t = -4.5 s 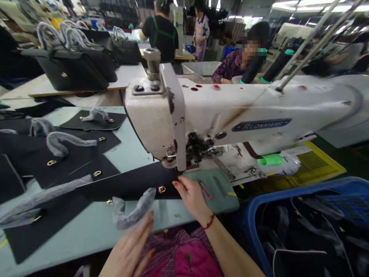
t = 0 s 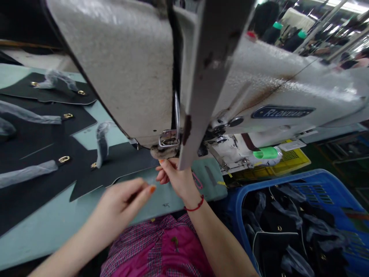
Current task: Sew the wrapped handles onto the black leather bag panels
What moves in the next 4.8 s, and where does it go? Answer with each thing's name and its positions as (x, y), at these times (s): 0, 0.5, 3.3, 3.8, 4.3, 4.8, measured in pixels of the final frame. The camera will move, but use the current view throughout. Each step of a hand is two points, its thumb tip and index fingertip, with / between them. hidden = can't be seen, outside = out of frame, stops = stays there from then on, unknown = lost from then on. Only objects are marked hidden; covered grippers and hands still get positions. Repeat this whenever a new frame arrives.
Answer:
black leather bag panel with wrapped handle: (118, 165) (117, 161) hidden hidden hidden (122, 194)
right hand: (161, 157)/(157, 171) (165, 157)/(159, 169) (163, 192)/(158, 198) (163, 193)/(157, 199) (165, 190)/(158, 197) (167, 167)/(155, 175)

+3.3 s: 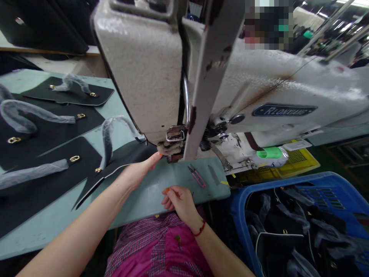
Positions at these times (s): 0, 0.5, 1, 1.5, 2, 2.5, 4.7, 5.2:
black leather bag panel with wrapped handle: hidden hidden hidden (129, 188) (134, 196) (161, 195) (160, 203) (158, 193)
right hand: (167, 189)/(162, 195) (167, 190)/(161, 195) (169, 188)/(163, 194) (171, 164)/(160, 172) (158, 162)/(164, 178) (166, 162)/(175, 175) (167, 182)/(169, 193) (165, 167)/(167, 180)

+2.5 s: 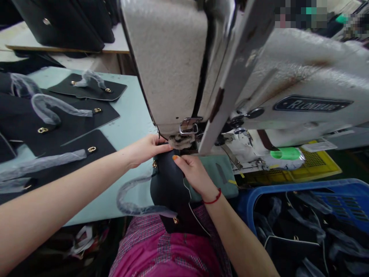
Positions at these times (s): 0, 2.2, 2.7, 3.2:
black leather bag panel with wrapped handle: (170, 189) (168, 196) (166, 187) (162, 175)
left hand: (177, 148)/(178, 136) (168, 164)/(167, 162) (167, 153)/(168, 151) (165, 140)/(166, 139)
right hand: (175, 157)/(184, 170) (176, 176)/(178, 188) (174, 162)/(175, 174) (172, 152)/(181, 169)

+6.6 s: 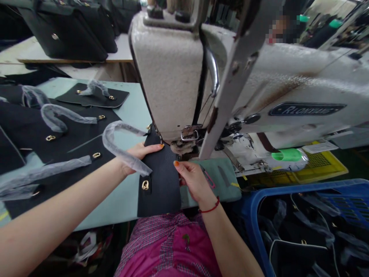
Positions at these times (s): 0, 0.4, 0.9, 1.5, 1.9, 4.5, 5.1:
black leather bag panel with wrapped handle: (160, 168) (165, 167) (163, 166) (163, 161) (164, 158) (159, 153) (163, 160)
left hand: (164, 149)/(167, 148) (165, 156)/(167, 153) (163, 154)/(166, 152) (162, 150)/(166, 147) (163, 149)/(166, 146) (156, 135)/(159, 135) (172, 177)/(175, 174)
right hand: (174, 163)/(172, 173) (174, 165)/(176, 177) (176, 167)/(181, 180) (175, 161)/(180, 175) (177, 161)/(177, 174) (178, 170)/(176, 179) (180, 184)/(171, 186)

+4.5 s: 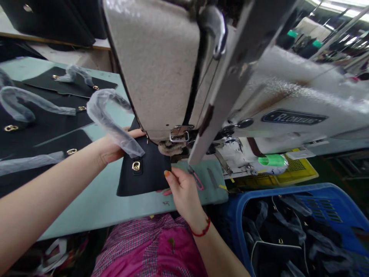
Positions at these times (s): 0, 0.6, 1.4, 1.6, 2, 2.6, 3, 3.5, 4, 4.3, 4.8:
black leather bag panel with wrapped handle: (147, 152) (150, 160) (153, 160) (152, 161) (150, 160) (146, 149) (144, 145) (138, 143) (130, 149) (130, 148) (128, 152)
left hand: (145, 133)/(148, 133) (159, 179)/(163, 175) (157, 181)/(161, 181) (160, 184)/(151, 198) (160, 182)/(159, 191) (160, 166)/(162, 174) (161, 156)/(159, 165) (161, 152)/(151, 162) (160, 155)/(163, 167) (160, 165)/(166, 173) (126, 170)/(135, 145)
right hand: (166, 172)/(164, 181) (167, 186)/(158, 188) (169, 183)/(161, 194) (166, 185)/(166, 196) (168, 183)/(167, 195) (167, 165)/(164, 178) (168, 158)/(162, 166) (166, 178)/(161, 184) (165, 180)/(162, 187) (173, 174)/(166, 173) (156, 159)/(153, 172)

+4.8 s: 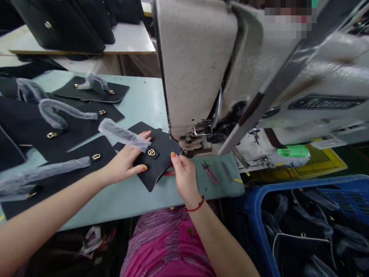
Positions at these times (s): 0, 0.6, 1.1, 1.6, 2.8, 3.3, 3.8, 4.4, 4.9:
black leather bag panel with wrapped handle: (147, 150) (127, 140) (133, 167) (138, 170) (135, 167) (134, 160) (132, 154) (131, 158) (135, 158)
left hand: (146, 166)/(151, 143) (154, 167)/(164, 146) (167, 178)/(168, 151) (174, 176)/(169, 146) unknown
right hand: (173, 155)/(171, 167) (175, 156)/(180, 171) (181, 158)/(188, 171) (187, 168)/(195, 181) (186, 167)/(184, 185) (183, 154)/(181, 173) (182, 148)/(176, 162) (185, 151)/(176, 163) (186, 149)/(178, 164)

